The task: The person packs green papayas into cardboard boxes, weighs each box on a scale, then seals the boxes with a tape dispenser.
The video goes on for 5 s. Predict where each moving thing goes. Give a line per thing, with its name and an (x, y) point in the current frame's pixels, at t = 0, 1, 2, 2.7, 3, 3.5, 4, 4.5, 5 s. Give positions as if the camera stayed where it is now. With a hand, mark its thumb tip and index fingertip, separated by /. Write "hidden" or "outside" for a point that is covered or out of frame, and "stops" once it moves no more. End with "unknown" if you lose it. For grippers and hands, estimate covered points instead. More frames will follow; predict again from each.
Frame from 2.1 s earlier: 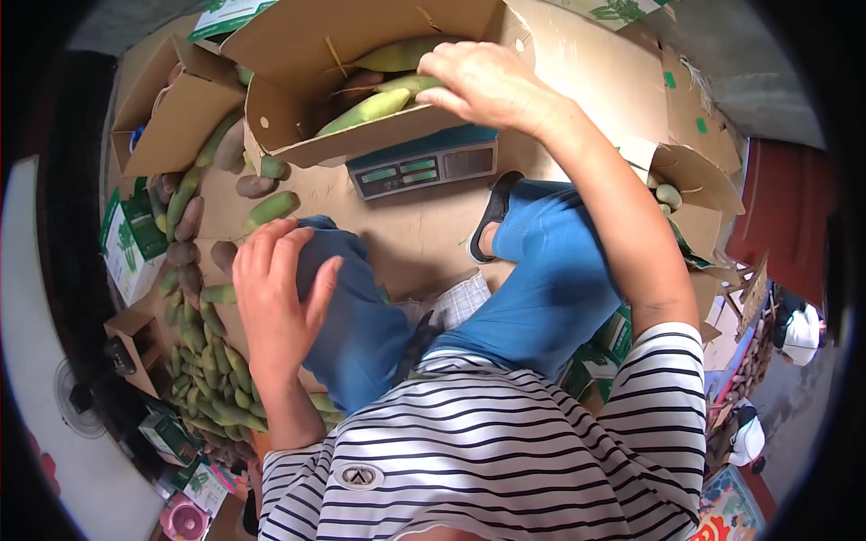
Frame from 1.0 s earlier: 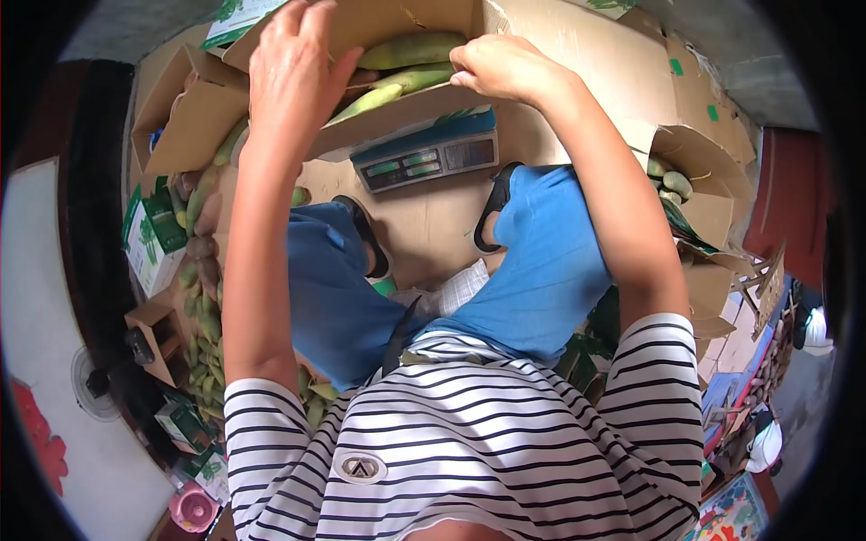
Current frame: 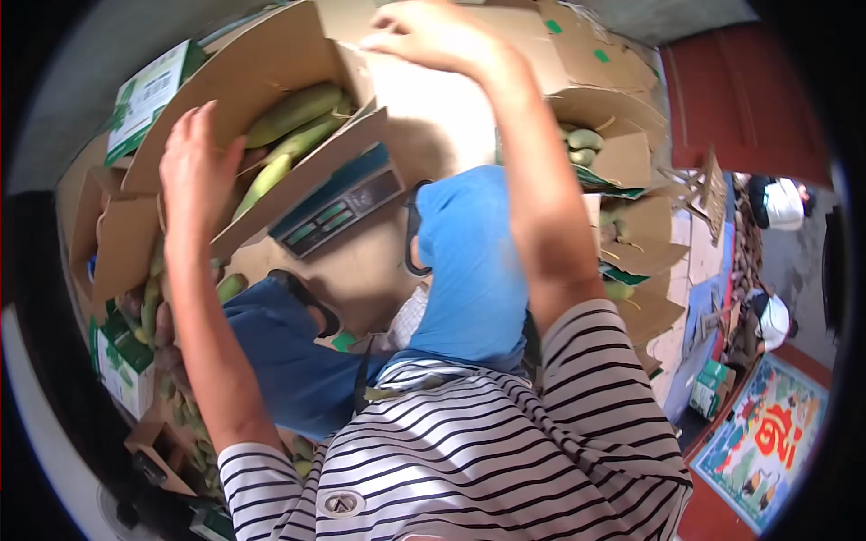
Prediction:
green and white cardboard box of papayas: (595, 146) (595, 146) (595, 146) (582, 115) (583, 118) (592, 108) (565, 80) (545, 61) (545, 61)
blue and orange tape dispenser: hidden hidden (596, 100) (596, 100) (596, 100) (596, 100) (596, 100) (596, 100) (602, 116)
left hand: (231, 137)/(209, 100) (231, 187)/(218, 181) (268, 168)/(263, 154) (294, 120)/(298, 71) (326, 109)/(332, 66) (478, 169)/(490, 128) unknown
right hand: (363, 46)/(379, 33) (378, 71)/(368, 92) (557, 197)/(557, 193) (562, 84)/(567, 88) (610, 99)/(605, 88) (587, 67)/(589, 65) unknown

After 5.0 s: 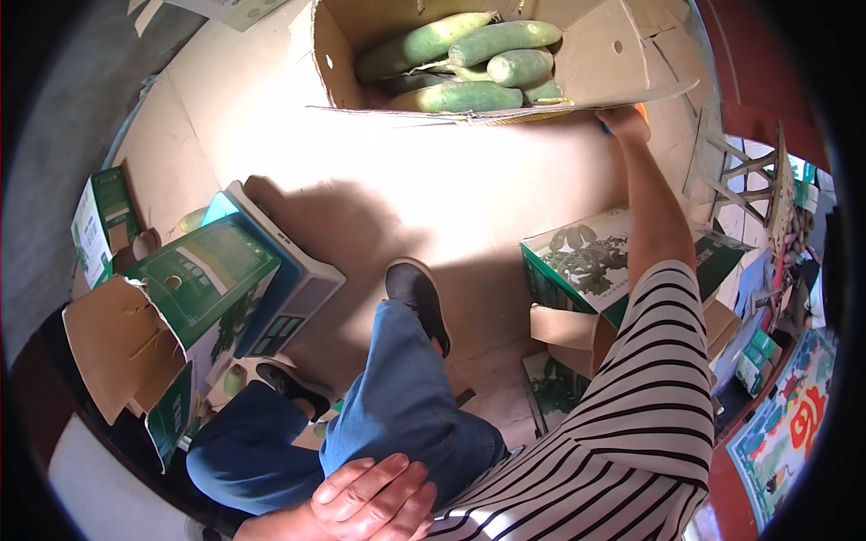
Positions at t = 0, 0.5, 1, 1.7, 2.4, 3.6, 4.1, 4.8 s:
blue and orange tape dispenser: (622, 119) (629, 146) (736, 179) hidden hidden hidden outside outside
left hand: (426, 515)/(422, 486) (411, 517)/(410, 501) outside/(359, 540) outside outside outside outside outside
right hand: (599, 114)/(618, 108) (644, 132)/(642, 143) (740, 145)/(726, 135) outside outside outside outside outside

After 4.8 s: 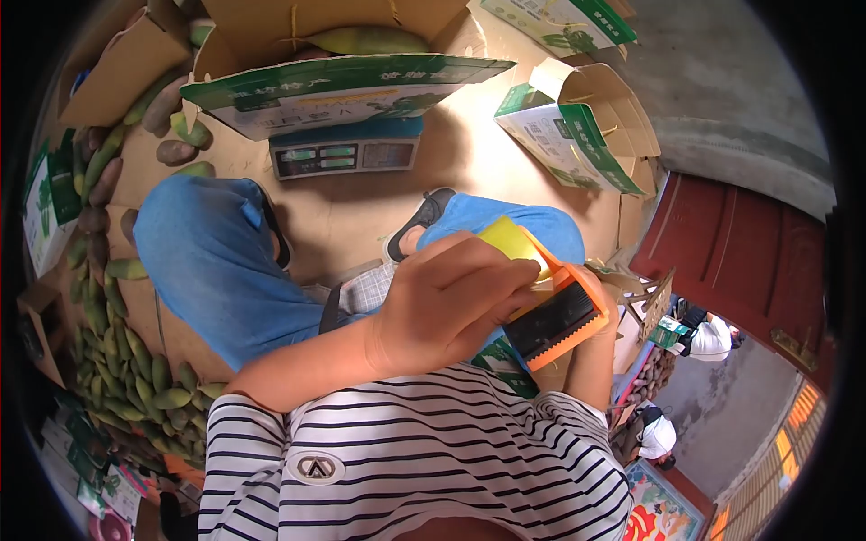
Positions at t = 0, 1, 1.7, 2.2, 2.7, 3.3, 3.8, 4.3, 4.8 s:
blue and orange tape dispenser: (544, 298) (530, 281) (523, 254) (458, 251) (403, 217) (417, 135) (419, 116) (413, 105) (412, 99)
left hand: (514, 292)/(532, 269) (501, 252)/(504, 249) (490, 234)/(493, 231) (422, 209)/(420, 205) (308, 204)/(304, 196) (244, 127)/(243, 122) (264, 111)/(257, 111) (271, 97)/(259, 109) (264, 102)/(261, 117)
right hand: (548, 333)/(534, 284) (537, 327)/(524, 277) (534, 306)/(523, 258) (482, 299)/(463, 249) (424, 266)/(446, 210) (423, 175)/(460, 141) (413, 148)/(453, 126) (405, 139)/(445, 122) (399, 132)/(441, 119)

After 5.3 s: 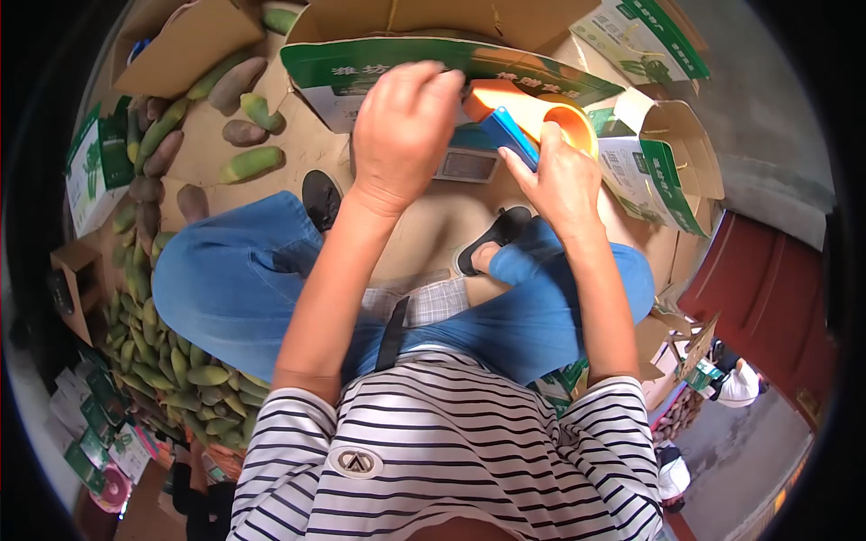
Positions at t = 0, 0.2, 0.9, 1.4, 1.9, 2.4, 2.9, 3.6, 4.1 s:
blue and orange tape dispenser: (525, 124) (531, 126) (533, 126) (550, 129) (620, 170) (612, 154) (614, 145) (629, 150) (629, 156)
left hand: (437, 96)/(442, 62) (447, 71)/(480, 5) (456, 93)/(447, 16) (455, 88)/(448, 17) (453, 93)/(447, 26) (449, 97)/(445, 30) (565, 114)/(588, 68) (563, 111)/(573, 54) (577, 115)/(597, 66)
right hand: (504, 150)/(546, 141) (506, 154)/(547, 147) (512, 156)/(550, 146) (531, 161)/(570, 146) (615, 194)/(644, 180) (607, 179)/(634, 167) (605, 169)/(631, 161) (625, 171)/(646, 161) (616, 170)/(642, 161)

